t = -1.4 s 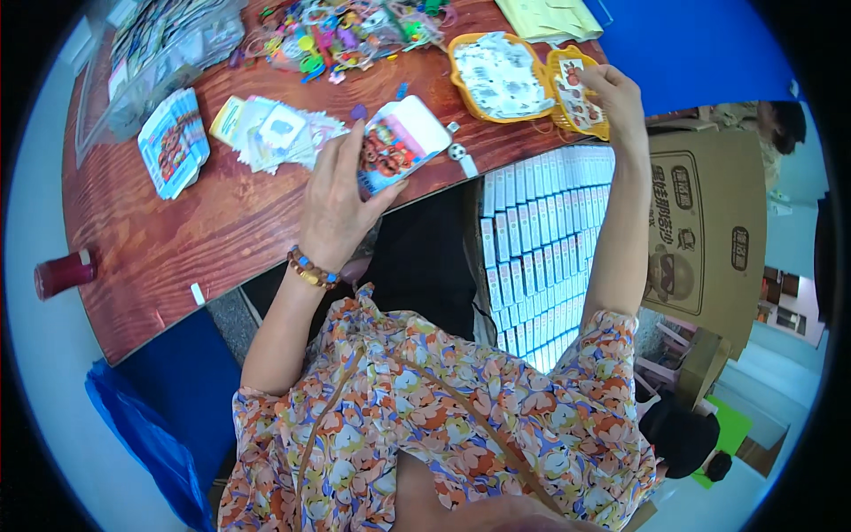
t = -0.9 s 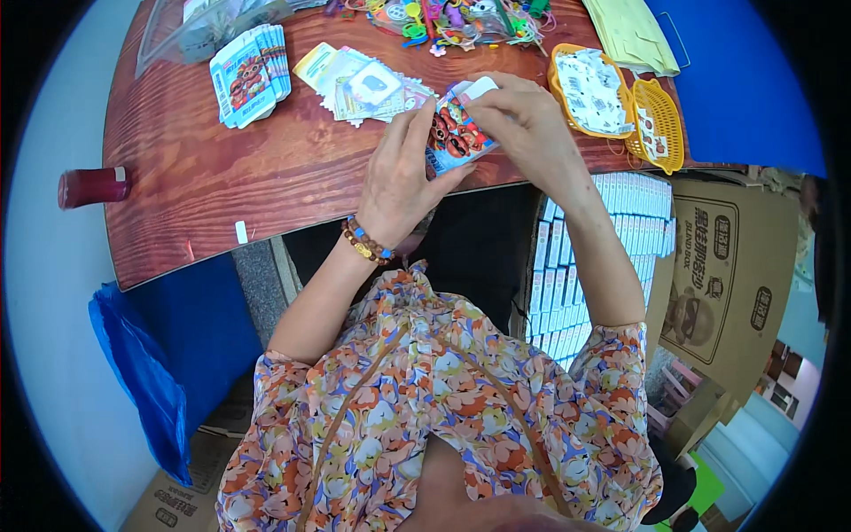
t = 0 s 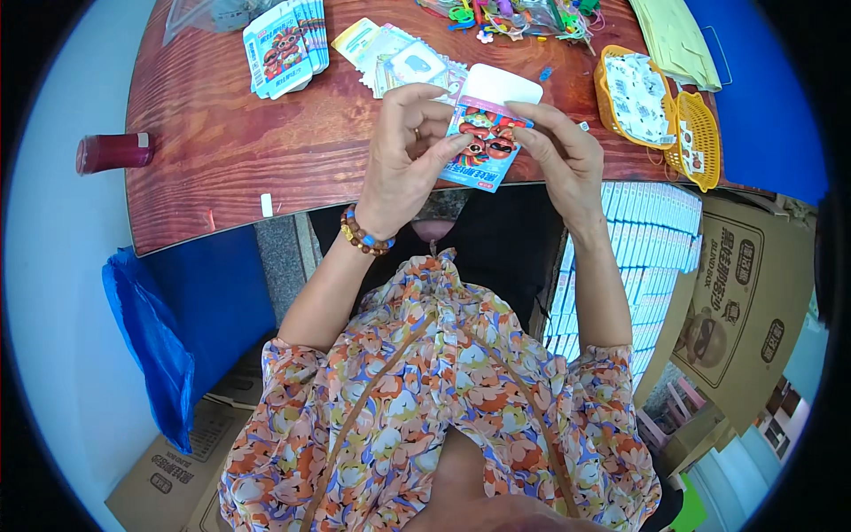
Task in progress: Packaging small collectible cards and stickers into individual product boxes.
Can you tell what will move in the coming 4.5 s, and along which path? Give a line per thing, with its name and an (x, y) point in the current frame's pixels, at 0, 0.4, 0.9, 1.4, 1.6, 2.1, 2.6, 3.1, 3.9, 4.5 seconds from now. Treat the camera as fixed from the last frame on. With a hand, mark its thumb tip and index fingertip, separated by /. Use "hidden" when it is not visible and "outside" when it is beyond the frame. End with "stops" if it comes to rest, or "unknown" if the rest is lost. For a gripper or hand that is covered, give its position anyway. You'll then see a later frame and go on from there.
blue cartoon-printed product box: (484, 141) (475, 164) (477, 176) (477, 184) (480, 188) (481, 193) (487, 196) (520, 223) hidden hidden
flattened blue cartoon-printed box: (279, 53) (279, 53) (279, 53) (279, 53) (279, 53) (279, 53) (279, 53) (279, 53) (279, 53) (303, 53)
left hand: (465, 140)/(450, 93) (453, 153)/(460, 119) (455, 167)/(458, 134) (467, 173)/(448, 133) (469, 174)/(450, 134) (474, 177)/(463, 135) (473, 179)/(478, 155) (500, 208)/(514, 181) (346, 103)/(321, 74) (327, 103)/(254, 53)
right hand: (517, 137)/(507, 108) (509, 147)/(505, 127) (509, 137)/(498, 126) (507, 157)/(488, 142) (512, 160)/(496, 145) (510, 178)/(493, 158) (514, 185)/(504, 156) (545, 216)/(546, 181) (658, 286)/(665, 281) (638, 208)/(636, 186)

